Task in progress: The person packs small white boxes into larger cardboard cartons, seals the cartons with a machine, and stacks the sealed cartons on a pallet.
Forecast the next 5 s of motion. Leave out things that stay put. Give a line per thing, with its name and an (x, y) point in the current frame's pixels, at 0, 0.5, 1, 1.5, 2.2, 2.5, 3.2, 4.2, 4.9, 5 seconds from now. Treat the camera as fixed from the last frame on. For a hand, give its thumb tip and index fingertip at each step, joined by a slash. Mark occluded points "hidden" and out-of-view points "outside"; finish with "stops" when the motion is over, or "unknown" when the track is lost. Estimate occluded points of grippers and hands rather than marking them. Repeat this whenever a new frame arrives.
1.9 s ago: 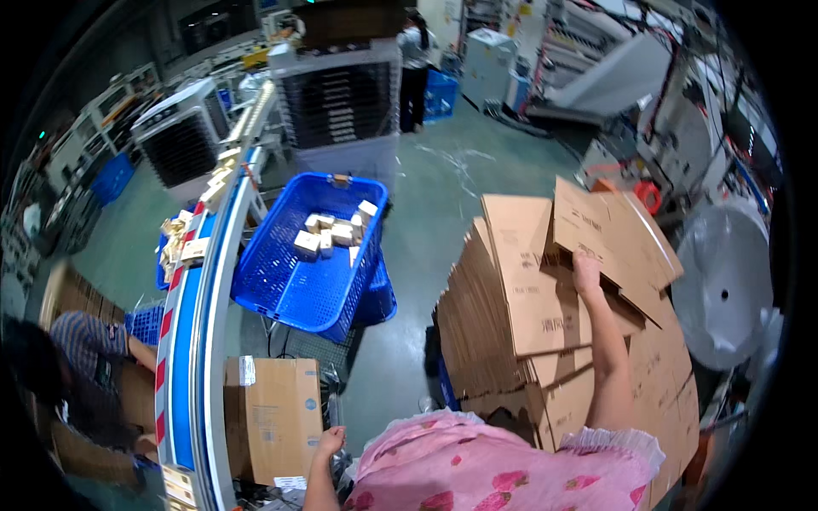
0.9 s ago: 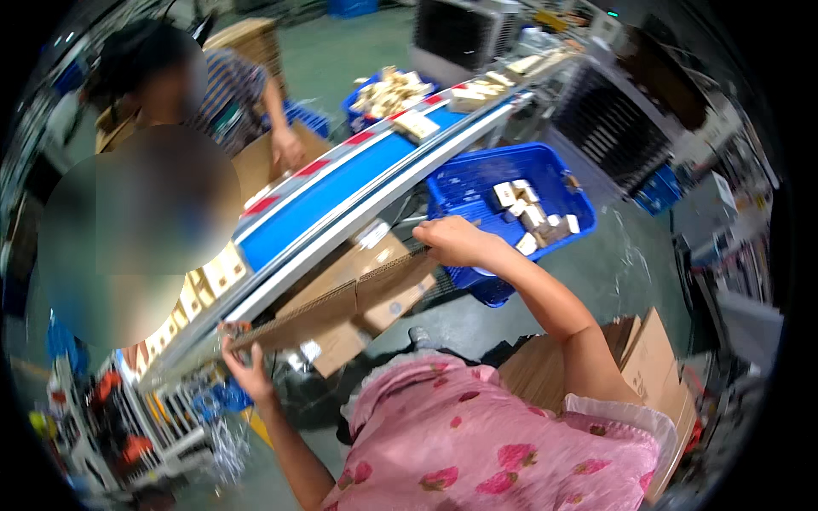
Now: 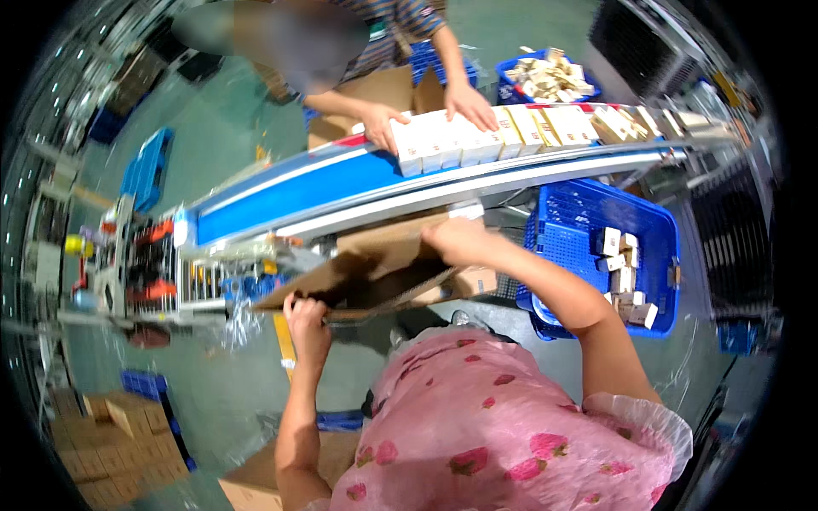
brown cardboard carton: (364, 271) (440, 263) (430, 309) (416, 287) (365, 305) (358, 298) (410, 279) (412, 267) (422, 258) (413, 255)
left hand: (318, 317)/(323, 312) (381, 298)/(388, 298) (438, 329)/(439, 321) (456, 343)/(455, 338) (293, 296)/(284, 289) (273, 310)/(294, 305) (337, 281)/(348, 276) (356, 299)/(348, 294) (385, 299)/(385, 296) (380, 297)/(379, 290)
right hand: (442, 243)/(436, 239) (534, 278)/(533, 260) (448, 325)/(455, 307) (418, 242)/(434, 240) (474, 263)/(481, 269) (415, 285)/(418, 279) (428, 343)/(427, 339) (465, 282)/(464, 270) (474, 282)/(473, 274) (466, 278)/(465, 269)

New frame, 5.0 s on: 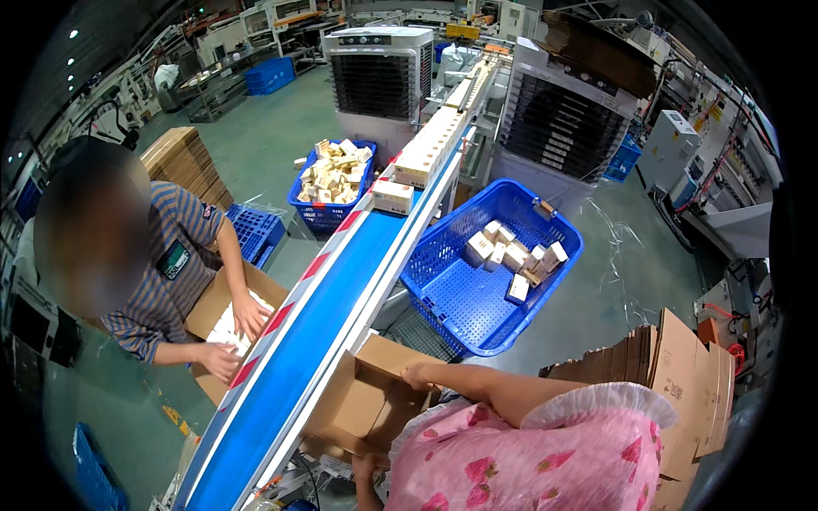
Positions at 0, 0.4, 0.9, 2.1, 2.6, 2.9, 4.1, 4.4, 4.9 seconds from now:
brown cardboard carton: (364, 406) (363, 401) (372, 412) (391, 409) stops
bunch of small white boxes: hidden hidden (400, 202) (384, 235) (366, 260) (357, 228) (331, 265) (352, 367) (398, 419)
left hand: (374, 452)/(367, 448) (372, 451)/(355, 454) (373, 462)/(367, 470) (310, 350)/(297, 344) (353, 278)/(329, 274) (342, 253)/(328, 254) (309, 315)/(309, 310) (310, 436)/(305, 426) (357, 437)/(358, 436)
right hand: (417, 384)/(410, 378) (418, 390)/(411, 380) (423, 392)/(422, 387) (386, 193)/(395, 191) (381, 221)/(391, 222) (376, 196)/(380, 184) (357, 218)/(349, 221) (377, 299)/(364, 291) (434, 377)/(435, 378)

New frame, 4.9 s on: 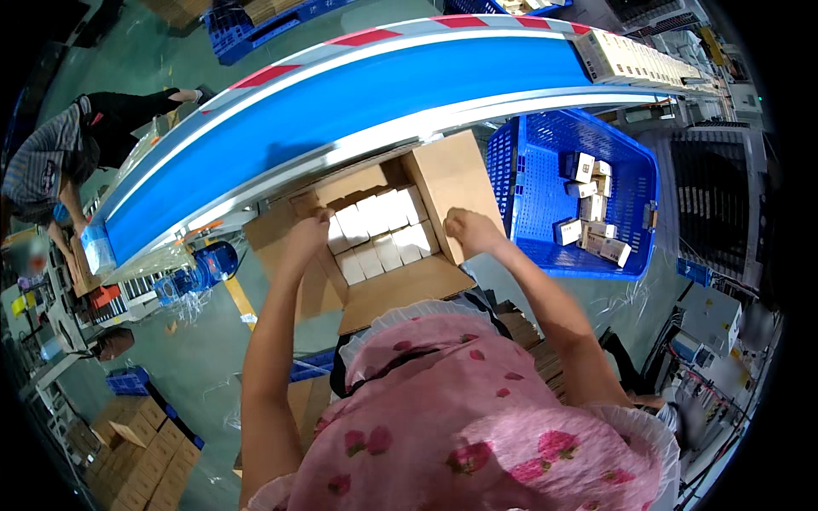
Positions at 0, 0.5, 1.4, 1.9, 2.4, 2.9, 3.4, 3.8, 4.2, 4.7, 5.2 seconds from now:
bunch of small white boxes: (620, 59) (620, 59) (620, 59) (620, 59) (591, 44) (574, 36) (637, 46) (498, 35) (441, 125) (392, 244) (394, 251)
left hand: (326, 221)/(327, 219) (352, 211)/(364, 190) (358, 230)/(350, 195) (363, 230)/(361, 217) (466, 65)/(446, 47) (459, 39)/(441, 33) (539, 36)/(533, 39) (383, 63)/(380, 66) (303, 209)/(302, 186) (341, 233)/(334, 239) (355, 209)/(339, 197)
right hand: (451, 225)/(450, 225) (423, 234)/(431, 224) (432, 229)/(431, 215) (437, 220)/(434, 216) (563, 54)/(565, 54) (545, 35)/(544, 31) (620, 30)/(598, 35) (514, 38)/(496, 38) (504, 88)/(484, 87) (433, 191)/(433, 185) (399, 194)/(399, 190)

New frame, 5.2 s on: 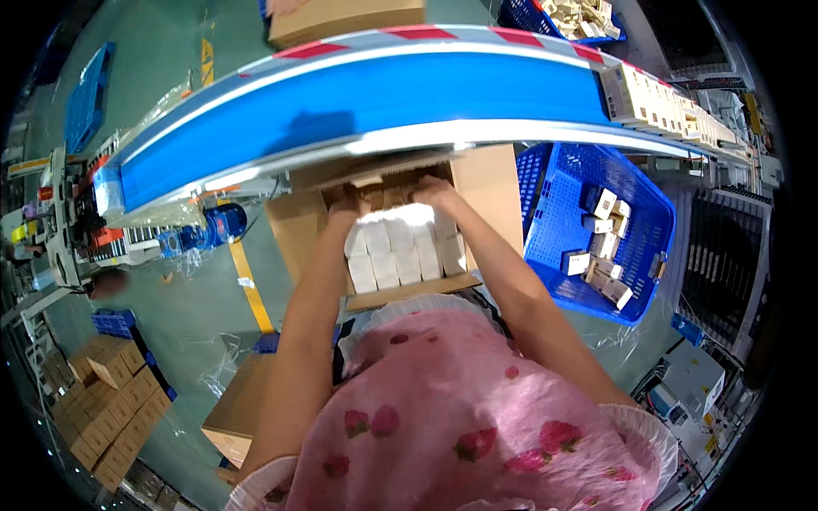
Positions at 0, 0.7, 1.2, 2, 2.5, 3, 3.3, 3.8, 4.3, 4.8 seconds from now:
bunch of small white boxes: (401, 247) (400, 250) (403, 254) (425, 220) (425, 220) (425, 220) (425, 220) (425, 220) (425, 220) hidden
bunch of small white boxes: (639, 100) (639, 100) (639, 100) (540, 91) (473, 76) (510, 78) (500, 63) (593, 71) (518, 45) (390, 251)
left hand: (371, 198)/(358, 183) (394, 184)/(384, 172) (379, 210)/(372, 204) (476, 147)/(483, 146) (440, 69)/(416, 49) (479, 86)/(444, 61) (450, 64)/(431, 49) (548, 55)/(536, 55) (383, 71)/(388, 63) (345, 240)/(346, 251)
right hand: (417, 192)/(418, 187) (391, 182)/(393, 164) (405, 196)/(411, 186) (619, 106)/(618, 111) (556, 88)/(559, 91) (577, 93)/(581, 95) (542, 57)/(547, 55) (654, 73)/(625, 69) (600, 51)/(569, 33) (442, 198)/(438, 209)

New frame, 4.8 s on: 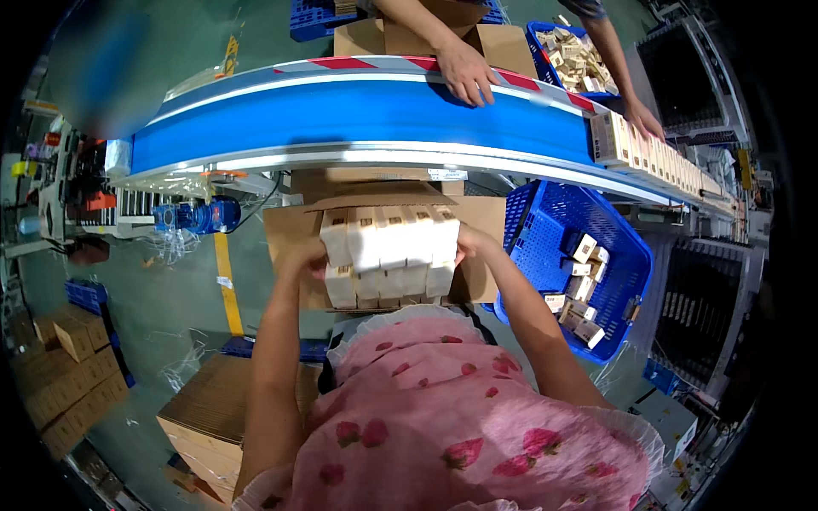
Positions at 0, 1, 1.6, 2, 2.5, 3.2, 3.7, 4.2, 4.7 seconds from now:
brown cardboard carton: (386, 255) (386, 255) (393, 232) (396, 235) (381, 237) (396, 233) (370, 249) (350, 257) (219, 294)
bunch of small white boxes: (390, 253) (397, 230) (407, 240) (407, 240) hidden hidden hidden hidden hidden
left hand: (346, 241)/(344, 252) (393, 225)/(394, 200) (387, 201)/(395, 183) (395, 247)/(392, 221) (359, 231)/(352, 212) (423, 200)/(420, 177) (331, 244)/(312, 238) (276, 229)/(290, 230) (158, 285)/(170, 280)
right hand: (444, 221)/(436, 233) (428, 217)/(439, 220) (426, 267)/(425, 262) (445, 246)/(460, 232) (403, 268)/(410, 261) (406, 292)/(403, 295) (409, 244)/(412, 240) (395, 244)/(385, 248) (224, 263)/(222, 269)

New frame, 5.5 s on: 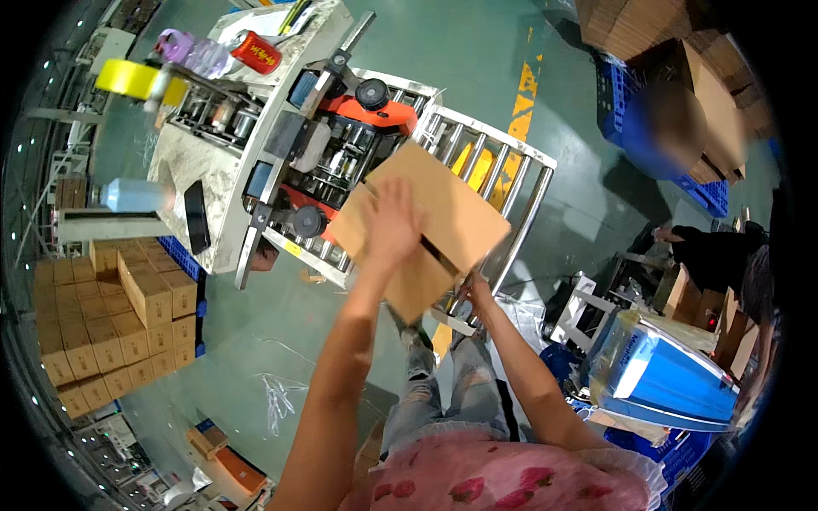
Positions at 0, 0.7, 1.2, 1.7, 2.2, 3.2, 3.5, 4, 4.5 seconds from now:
brown cardboard carton: (419, 230) (365, 170) (437, 148) (437, 148) (437, 148) (437, 148) (437, 148) (437, 148) (198, 123)
sealed printed cardboard carton: hidden hidden (158, 132) (158, 132) (158, 132) (145, 117) (146, 108) (138, 120) (130, 123)
sealed printed cardboard carton: hidden hidden hidden (159, 150) (159, 150) (170, 116) (182, 123) (177, 138) (180, 140)
left hand: (417, 214)/(401, 188) (380, 161)/(367, 139) (343, 421)/(346, 418) (247, 341)/(252, 336) (228, 346)/(233, 346) (172, 138)/(170, 139) (169, 116)/(169, 118) (168, 106)/(170, 110) (162, 112)/(166, 115)
right hand: (475, 271)/(464, 273) (417, 177)/(418, 187) (410, 177)/(411, 173) (345, 300)/(352, 294) (183, 283)/(187, 281) (186, 129)/(189, 125) (193, 101)/(199, 102) (158, 157)/(161, 156) (196, 123)/(200, 126)

